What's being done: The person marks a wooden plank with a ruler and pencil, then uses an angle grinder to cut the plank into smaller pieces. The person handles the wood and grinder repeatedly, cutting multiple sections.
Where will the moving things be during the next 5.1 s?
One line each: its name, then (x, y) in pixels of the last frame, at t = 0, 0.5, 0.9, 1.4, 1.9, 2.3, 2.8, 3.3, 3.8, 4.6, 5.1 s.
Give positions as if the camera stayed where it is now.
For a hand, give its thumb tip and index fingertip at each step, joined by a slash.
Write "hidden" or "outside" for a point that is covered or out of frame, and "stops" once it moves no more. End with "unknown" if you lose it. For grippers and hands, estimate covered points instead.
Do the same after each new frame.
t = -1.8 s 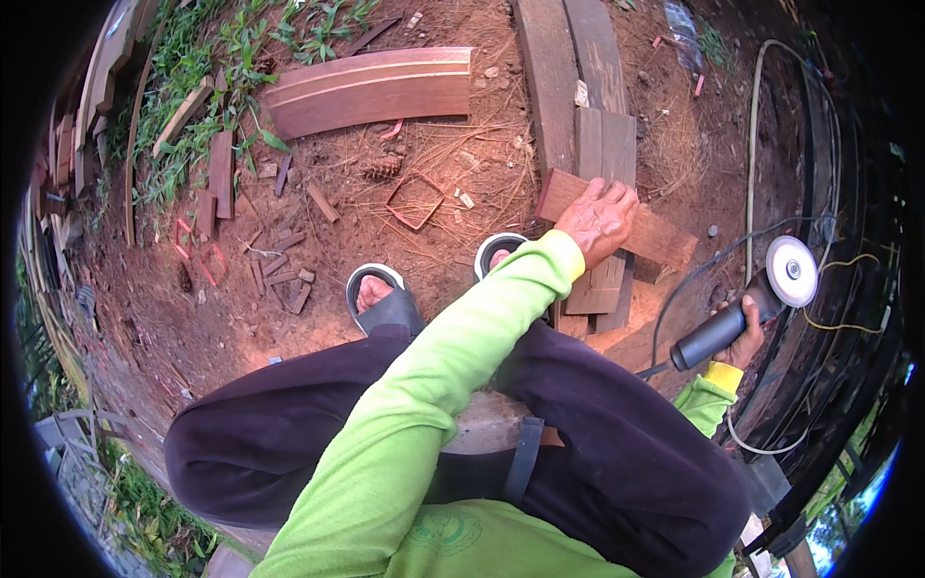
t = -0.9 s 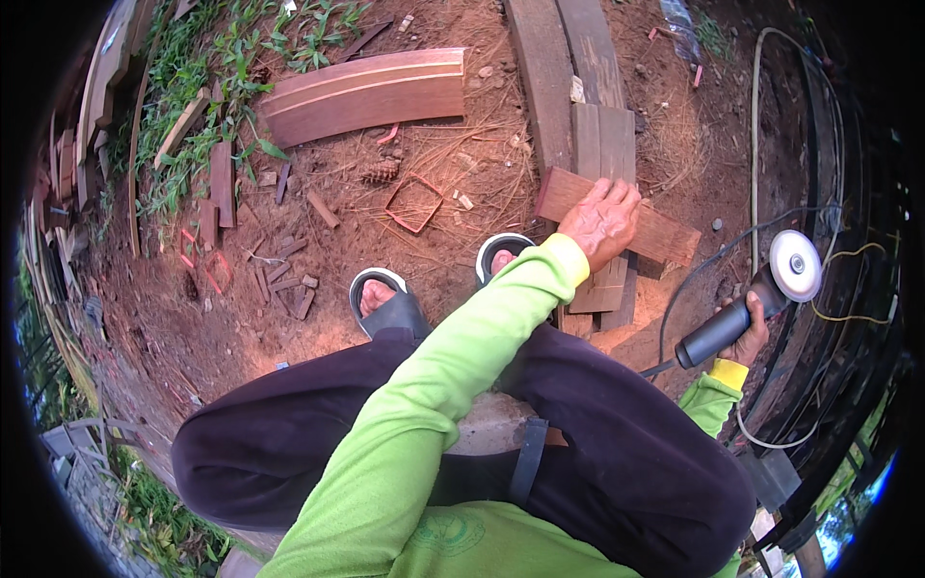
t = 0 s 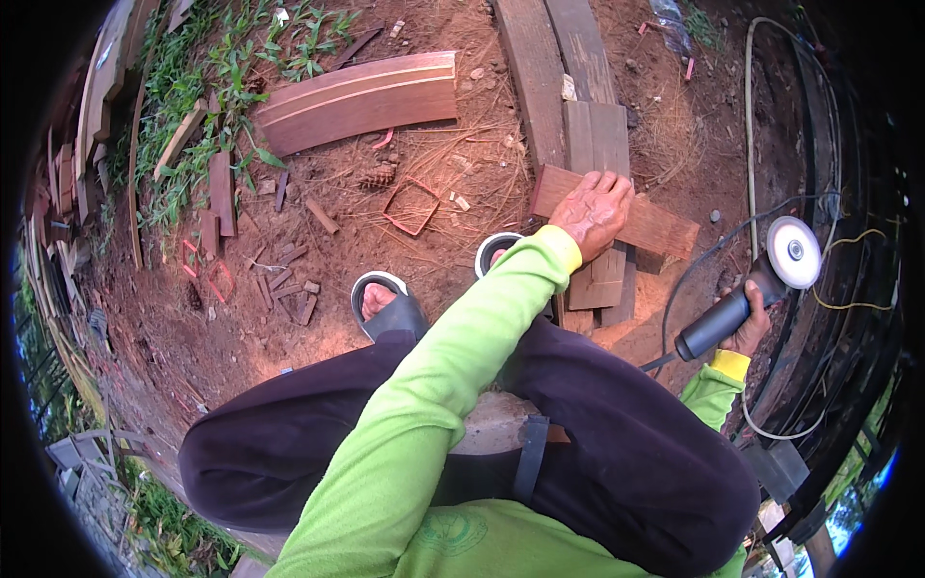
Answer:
angle grinder: (756, 289) (757, 288) (748, 280) (741, 283) (726, 286) (699, 288) (704, 291) (707, 285) (720, 284) (712, 280) (689, 280)
short reddish wooden plank: (611, 214) (607, 215) (604, 215) (600, 215) (600, 209) (601, 209) (597, 210) (589, 216) (600, 215) (598, 208) (591, 208)
right hand: (750, 282)/(742, 284) (751, 280)/(746, 281) (738, 274)/(744, 267) (731, 278)/(740, 269) (713, 287)/(727, 276) (683, 299)/(706, 294) (686, 302)/(709, 293) (691, 297)/(709, 278) (704, 294)/(719, 275) (694, 294)/(717, 282) (674, 303)/(700, 291)

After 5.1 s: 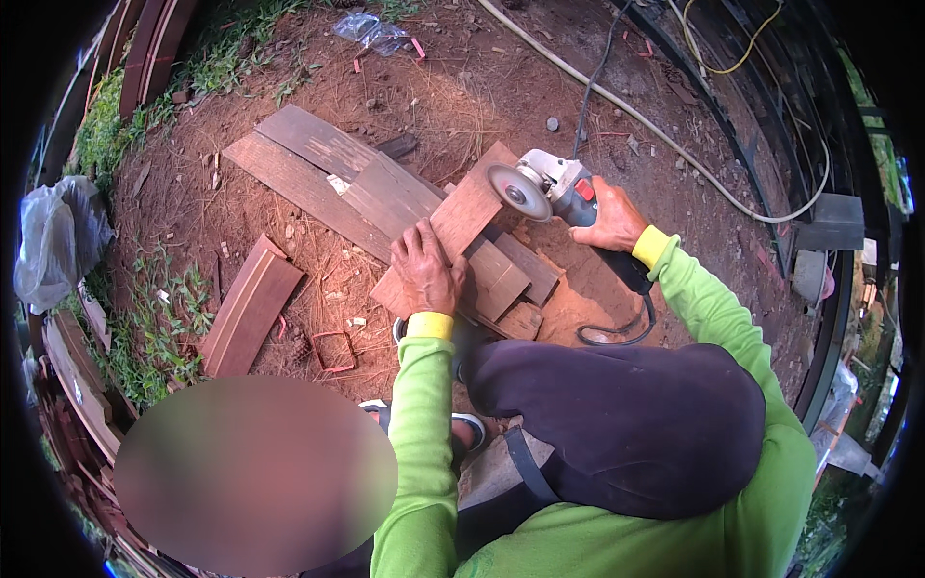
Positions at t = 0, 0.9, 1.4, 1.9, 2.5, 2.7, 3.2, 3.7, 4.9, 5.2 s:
angle grinder: (572, 199) (569, 201) (564, 195) (559, 188) (560, 189) (567, 193) (561, 190) (558, 186) (565, 193) (556, 187)
right hand: (576, 230)/(593, 195) (572, 233)/(591, 196) (569, 227)/(588, 191) (564, 220)/(581, 184) (567, 220)/(583, 185) (573, 226)/(589, 190) (568, 222)/(585, 187) stops

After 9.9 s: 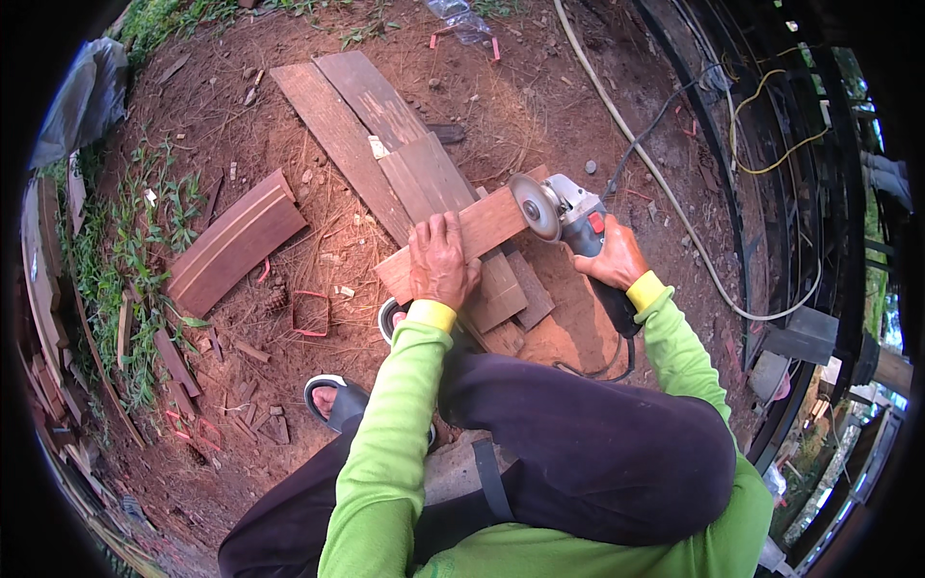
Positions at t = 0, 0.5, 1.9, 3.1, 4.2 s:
angle grinder: (584, 228) (583, 230) (580, 223) (579, 221) (596, 212)
right hand: (579, 257)/(603, 230) (578, 259)/(604, 232) (575, 251)/(600, 222) (575, 250)/(600, 221) (583, 234)/(609, 211)

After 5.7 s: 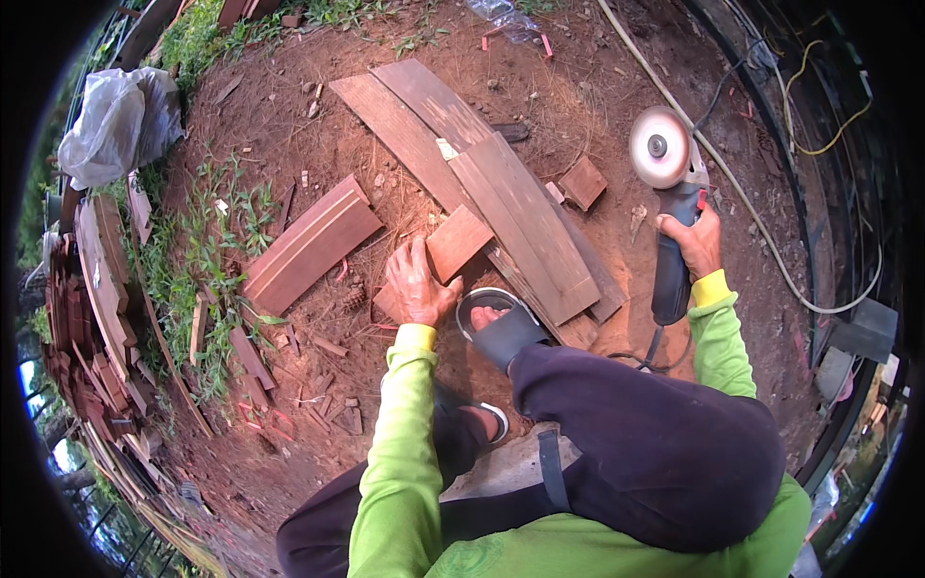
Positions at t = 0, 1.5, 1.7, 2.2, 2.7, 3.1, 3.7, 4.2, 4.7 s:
angle grinder: (678, 205) (681, 207) (680, 207) (678, 210) (676, 212) (678, 206) (688, 209) (713, 212) (722, 208)
short reddish wooden plank: (434, 263) (438, 261) (438, 261) (445, 257) (343, 315) (320, 275) (314, 262) (466, 206) (528, 202)
long reddish wooden plank: (317, 256) (317, 256) (317, 256) (317, 256) (317, 256) (317, 256) (323, 242) (484, 193) (523, 203)
small square wood offcut: (582, 184) (250, 312) (231, 345) stops
left hand: (459, 275)/(420, 233) (279, 316)/(234, 335) (293, 325)/(257, 328) (445, 295)/(409, 253) (345, 351)/(316, 315) (318, 312)/(287, 277) (310, 300)/(281, 262) (448, 257)/(419, 200) (527, 232)/(501, 181)
right hand: (664, 216)/(672, 203) (673, 204)/(677, 199) (668, 205)/(672, 199) (662, 210)/(671, 201) (662, 211)/(668, 202) (665, 208)/(670, 200) (673, 209)/(680, 203) (700, 208)/(705, 205) (710, 206)/(714, 205)

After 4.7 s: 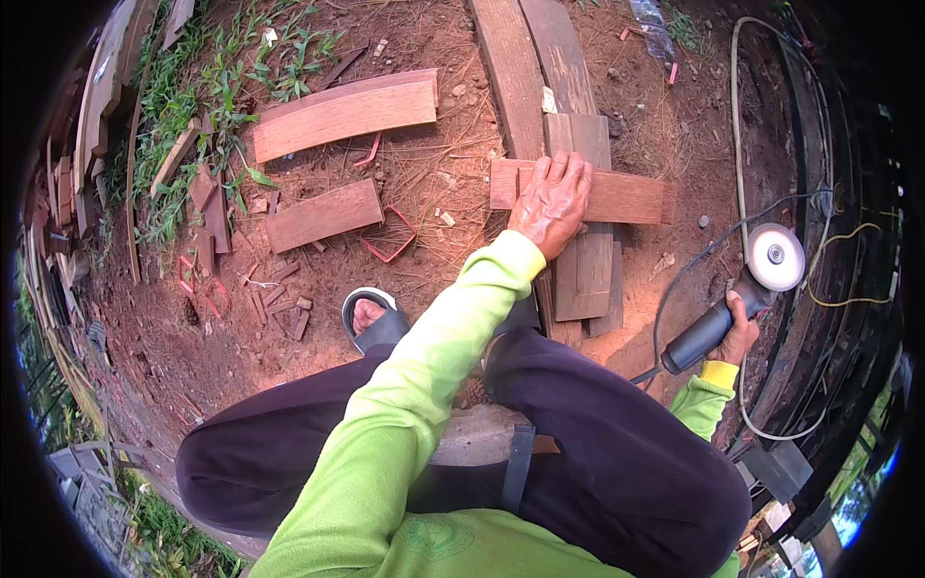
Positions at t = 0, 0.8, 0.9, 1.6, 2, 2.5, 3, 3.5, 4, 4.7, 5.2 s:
angle grinder: (741, 301) (742, 296) (741, 294) (740, 290) (739, 288) (737, 288) (736, 288) (735, 286) (734, 285) (729, 287) (713, 288)
short reddish wooden plank: (593, 195) (582, 190) (580, 190) (579, 189) (579, 190) (581, 190) (584, 190) (586, 190) (583, 189) (579, 192) (571, 192)
left hand: (576, 221)/(585, 163) (555, 208)/(563, 157) (554, 206)/(562, 157) (559, 192)/(565, 157) (558, 195)/(564, 156) (545, 180)/(542, 152) (551, 184)/(547, 157) (552, 194)/(551, 163) (552, 194)/(551, 163) (548, 208)/(549, 167) (521, 210)/(531, 172)
right hand: (734, 293)/(735, 293) (731, 290)/(732, 291) (731, 289)/(732, 291) (732, 286)/(729, 288) (728, 286)/(730, 288) (726, 284)/(727, 287) (724, 285)/(728, 284) (726, 281)/(726, 285) (723, 279)/(725, 282) (718, 283)/(722, 280) (702, 286)/(713, 276)

